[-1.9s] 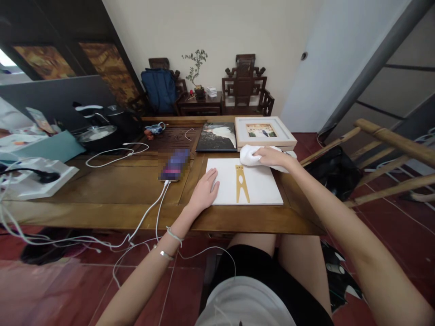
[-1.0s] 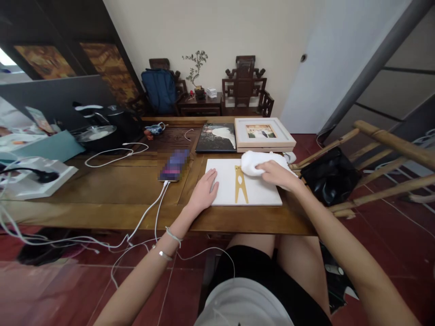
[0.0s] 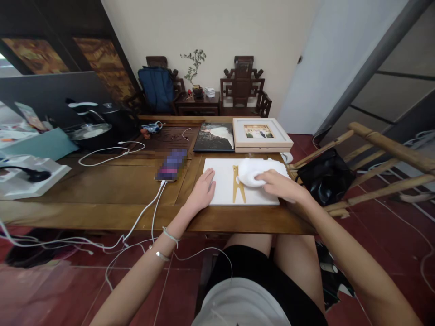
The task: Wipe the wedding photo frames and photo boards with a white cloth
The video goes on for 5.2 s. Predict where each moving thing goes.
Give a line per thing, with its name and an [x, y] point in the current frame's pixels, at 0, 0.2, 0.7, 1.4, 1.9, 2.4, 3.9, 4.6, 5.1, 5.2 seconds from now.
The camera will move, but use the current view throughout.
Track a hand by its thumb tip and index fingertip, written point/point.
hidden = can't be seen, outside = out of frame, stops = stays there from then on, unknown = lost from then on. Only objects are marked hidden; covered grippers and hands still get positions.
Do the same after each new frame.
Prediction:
white folded cloth: [262, 172] [254, 160] [256, 204] [243, 163] [247, 205] [241, 164] [255, 157] [269, 184] [260, 157] [264, 163]
right hand: [268, 185]/[253, 184] [252, 170]/[239, 169] [254, 227]/[239, 227] [237, 174]/[226, 173] [241, 229]/[230, 229] [233, 179]/[222, 175] [251, 160]/[246, 163] [278, 198]/[263, 199] [261, 164]/[252, 165] [265, 173]/[253, 174]

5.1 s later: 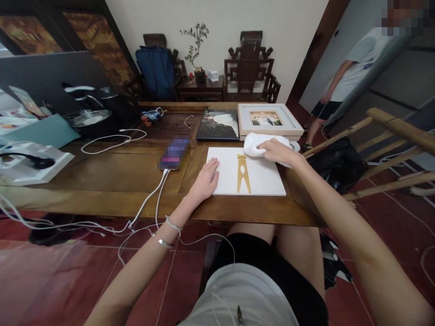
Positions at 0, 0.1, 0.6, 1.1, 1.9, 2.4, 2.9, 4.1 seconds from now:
white folded cloth: [267, 146] [271, 152] [283, 185] [270, 151] [270, 154] [277, 172] [271, 164] [269, 158]
right hand: [268, 154]/[258, 154] [272, 163]/[259, 164] [292, 204]/[273, 207] [269, 165]/[258, 165] [273, 167]/[260, 167] [279, 193]/[263, 193] [279, 177]/[264, 176] [273, 170]/[259, 170]

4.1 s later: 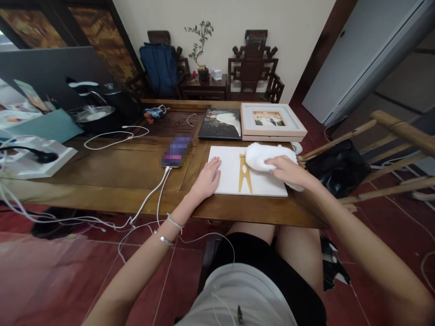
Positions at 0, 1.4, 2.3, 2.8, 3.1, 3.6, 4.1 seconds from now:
white folded cloth: [271, 158] [250, 150] [250, 153] [235, 186] [254, 170] [221, 145] [277, 149]
left hand: [219, 171]/[224, 162] [220, 171]/[223, 162] [220, 170]/[223, 162] [200, 157]/[212, 152] [221, 167]/[224, 164] stops
right hand: [275, 170]/[261, 170] [242, 164]/[233, 163] [238, 166]/[229, 163] [226, 210]/[221, 212] [251, 184]/[240, 186] [214, 153]/[213, 156] [279, 156]/[268, 158]

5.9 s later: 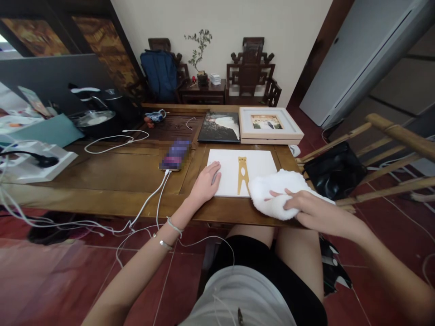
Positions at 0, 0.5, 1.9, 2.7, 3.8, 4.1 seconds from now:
white folded cloth: [283, 194] [259, 150] [250, 147] [243, 175] [250, 192] [246, 158]
right hand: [298, 212]/[280, 214] [256, 156]/[247, 159] [241, 152]/[238, 157] [237, 188]/[231, 190] [238, 211]/[232, 215] [237, 169]/[231, 171]

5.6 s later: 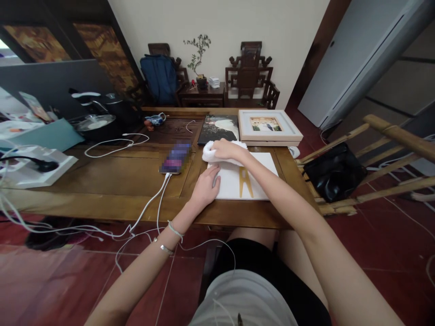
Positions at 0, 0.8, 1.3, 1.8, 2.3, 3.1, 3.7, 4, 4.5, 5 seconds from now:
white folded cloth: [223, 150] [286, 198] [268, 154] [273, 166] [282, 191] [279, 179] [269, 164] [266, 150] [278, 181] [269, 166]
right hand: [219, 154]/[216, 158] [298, 222]/[278, 225] [271, 161]/[264, 164] [282, 178]/[269, 179] [294, 208]/[277, 208] [283, 198]/[267, 198] [276, 174]/[264, 176] [268, 155]/[260, 158] [289, 194]/[274, 196] [277, 176]/[264, 178]

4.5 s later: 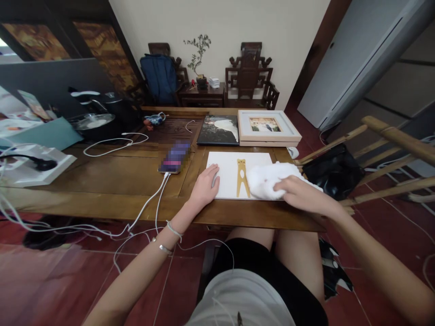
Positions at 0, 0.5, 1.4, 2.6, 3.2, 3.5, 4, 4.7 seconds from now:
white folded cloth: [277, 181] [268, 166] [258, 203] [250, 164] [242, 175] [239, 150] [241, 176] [243, 160]
right hand: [287, 194]/[272, 196] [275, 176]/[263, 178] [253, 225]/[239, 223] [246, 175]/[238, 179] [238, 187]/[231, 189] [233, 157]/[228, 161] [235, 190]/[228, 192] [235, 170]/[228, 171]

